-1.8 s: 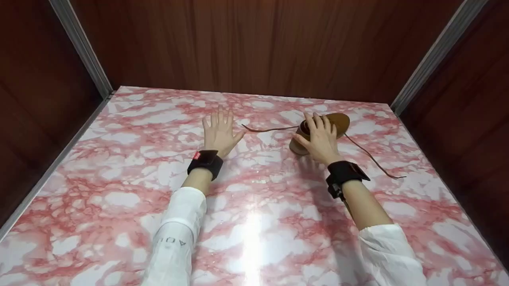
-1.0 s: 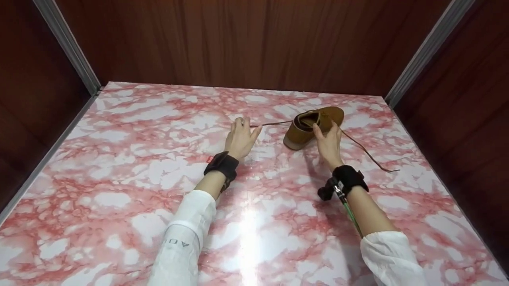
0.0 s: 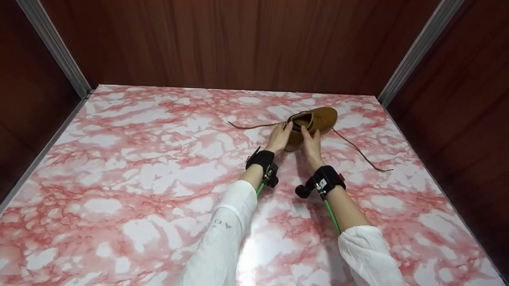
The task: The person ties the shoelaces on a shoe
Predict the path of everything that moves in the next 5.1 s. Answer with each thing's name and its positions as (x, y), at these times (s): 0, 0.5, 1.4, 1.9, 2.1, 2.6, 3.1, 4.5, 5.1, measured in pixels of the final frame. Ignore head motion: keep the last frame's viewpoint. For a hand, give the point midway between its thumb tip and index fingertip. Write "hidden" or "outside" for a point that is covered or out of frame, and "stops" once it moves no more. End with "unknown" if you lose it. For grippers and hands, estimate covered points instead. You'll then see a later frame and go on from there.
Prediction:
brown lace-up shoe: (309, 126) (308, 125) (275, 131) (266, 133) (266, 134) (266, 135) (266, 135) (262, 150) (261, 160)
brown shoelace: (338, 133) (338, 133) (299, 123) (289, 125) (289, 125) (289, 125) (290, 126) (285, 136) (284, 144)
right hand: (315, 126) (314, 126) (287, 129) (281, 134) (283, 133) (282, 123) (282, 124) (279, 139) (278, 149)

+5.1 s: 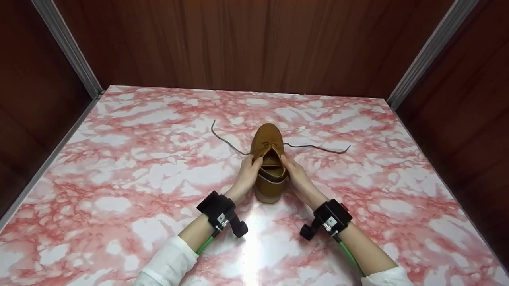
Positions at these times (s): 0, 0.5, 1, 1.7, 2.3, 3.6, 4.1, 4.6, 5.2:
brown lace-up shoe: (269, 161) (269, 166) (269, 170) stops
brown shoelace: (291, 146) (291, 150) (291, 153) (292, 155) (291, 154) (285, 148) (283, 145) (284, 144) (281, 139)
left hand: (265, 153) (265, 160) (263, 165) (263, 165) (261, 158) (259, 137) (261, 136) (261, 136) (272, 136)
right hand: (285, 150) (286, 156) (286, 160) (287, 162) (292, 160) (295, 140) (293, 130) (293, 129) (284, 122)

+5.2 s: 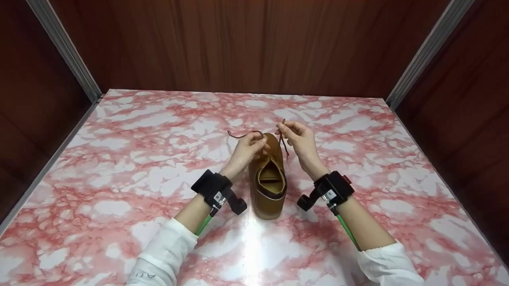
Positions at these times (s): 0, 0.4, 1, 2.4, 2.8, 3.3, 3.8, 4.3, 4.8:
brown shoelace: (280, 141) (278, 137) (268, 132) (264, 139) (269, 141) (272, 142) (273, 142) (272, 141) (275, 136)
left hand: (271, 137) (277, 141) (282, 140) (279, 143) stops
right hand: (283, 123) (278, 118) (266, 117) (258, 121) (275, 119) (274, 134) (269, 136) (272, 133) (286, 119)

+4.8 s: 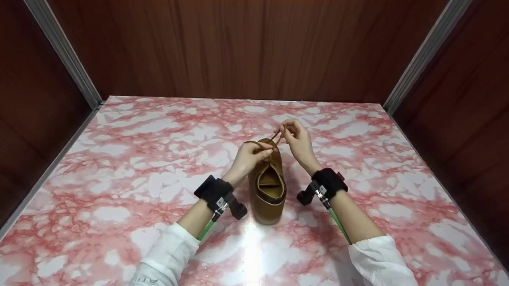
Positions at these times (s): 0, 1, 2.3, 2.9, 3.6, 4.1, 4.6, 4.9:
brown shoelace: (274, 141) (276, 142) (275, 144) (275, 144) (274, 148) (274, 155) stops
right hand: (284, 124) (304, 123) (301, 125) (297, 124) (293, 136) (286, 150) (279, 155) (275, 158)

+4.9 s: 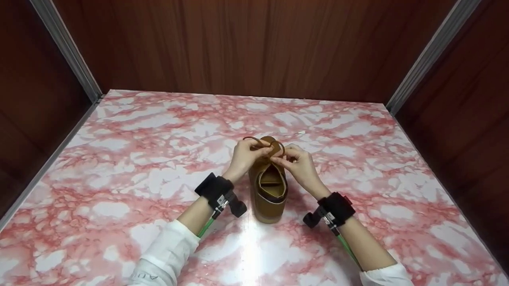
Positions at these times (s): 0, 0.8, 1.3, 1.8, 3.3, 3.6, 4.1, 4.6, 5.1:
left hand: (274, 144) (272, 146) (271, 149) (271, 154) (269, 155) stops
right hand: (278, 156) (281, 156) (283, 150) (273, 154) (276, 140) (277, 140) (286, 140) (289, 144) (302, 143)

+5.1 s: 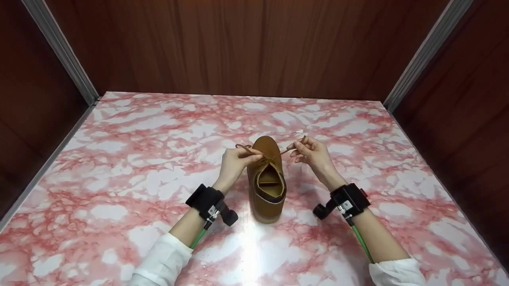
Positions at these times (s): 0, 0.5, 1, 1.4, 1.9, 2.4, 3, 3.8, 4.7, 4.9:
left hand: (265, 152) (264, 152) (262, 152) (262, 152) (259, 153) (258, 155) (256, 156) stops
right hand: (299, 142) (311, 140) (314, 141) (317, 142) (320, 143) (324, 143) (327, 143) stops

